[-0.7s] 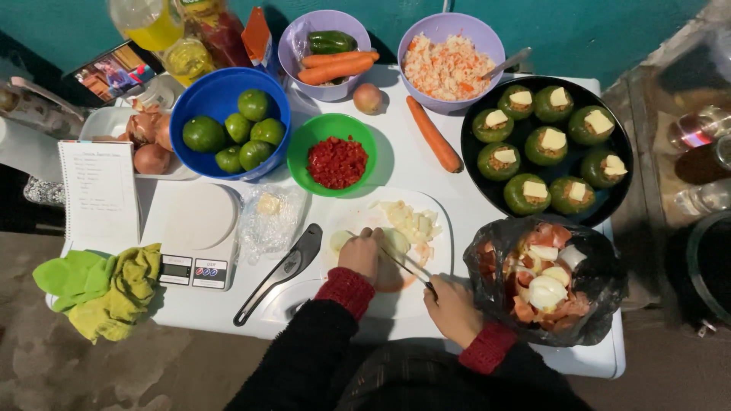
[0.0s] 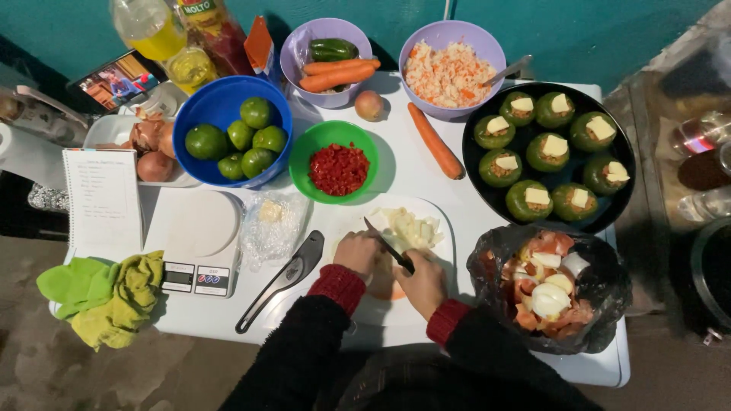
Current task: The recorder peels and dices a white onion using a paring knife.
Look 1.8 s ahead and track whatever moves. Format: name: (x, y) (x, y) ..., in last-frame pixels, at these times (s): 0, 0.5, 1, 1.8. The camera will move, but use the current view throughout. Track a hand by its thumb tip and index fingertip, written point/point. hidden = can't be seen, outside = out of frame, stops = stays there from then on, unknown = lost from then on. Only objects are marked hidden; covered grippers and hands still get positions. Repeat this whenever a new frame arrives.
black-handled paring knife: (391, 248) (429, 249) (430, 283) (418, 273)
white onion half: (383, 258) (383, 276) (398, 265) (397, 269)
left hand: (369, 255)/(378, 247) (387, 254)/(407, 239) (389, 278)/(392, 249) (396, 267)/(385, 238)
right hand: (396, 270)/(404, 262) (422, 272)/(434, 267) (447, 315)/(447, 291) (427, 300)/(421, 272)

